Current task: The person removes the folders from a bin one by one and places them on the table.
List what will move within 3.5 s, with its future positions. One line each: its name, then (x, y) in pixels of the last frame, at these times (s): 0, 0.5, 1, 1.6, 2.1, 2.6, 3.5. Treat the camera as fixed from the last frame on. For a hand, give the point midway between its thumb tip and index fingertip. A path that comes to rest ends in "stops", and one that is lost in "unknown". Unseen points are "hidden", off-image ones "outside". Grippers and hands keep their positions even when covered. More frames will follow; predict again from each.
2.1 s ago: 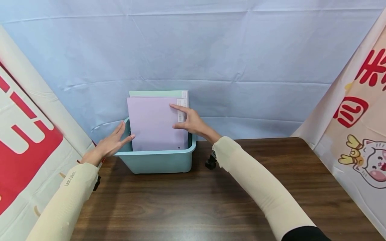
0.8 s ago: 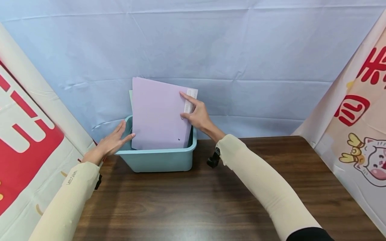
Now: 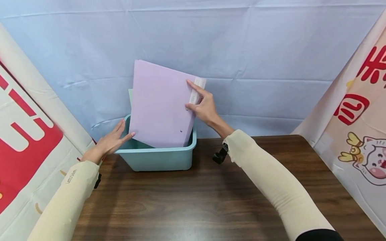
purple folder: (165, 106) (170, 98) (175, 89) (185, 84) (194, 80) (202, 83) (220, 87)
right hand: (191, 94) (198, 87) (207, 80) (221, 75) (233, 73) (243, 75) (263, 76)

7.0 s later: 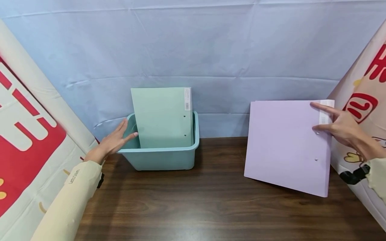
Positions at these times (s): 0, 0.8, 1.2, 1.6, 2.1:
purple folder: (289, 146) (292, 150) (293, 154) (295, 158) (297, 162)
right hand: (315, 114) (316, 123) (313, 127) (311, 130) (308, 137)

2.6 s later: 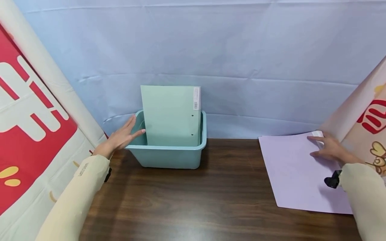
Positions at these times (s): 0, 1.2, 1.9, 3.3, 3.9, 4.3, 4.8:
right hand: (314, 147) (315, 150) (315, 149) (297, 136) (281, 130) (270, 128) (255, 123)

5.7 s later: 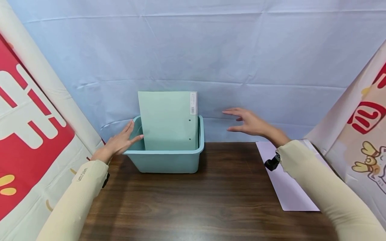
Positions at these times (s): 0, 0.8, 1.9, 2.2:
right hand: (229, 121) (212, 118) (195, 113) (192, 110)

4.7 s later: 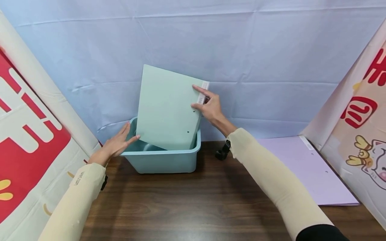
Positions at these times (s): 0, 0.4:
mint green folder: (170, 108) (174, 101)
right hand: (197, 95) (204, 90)

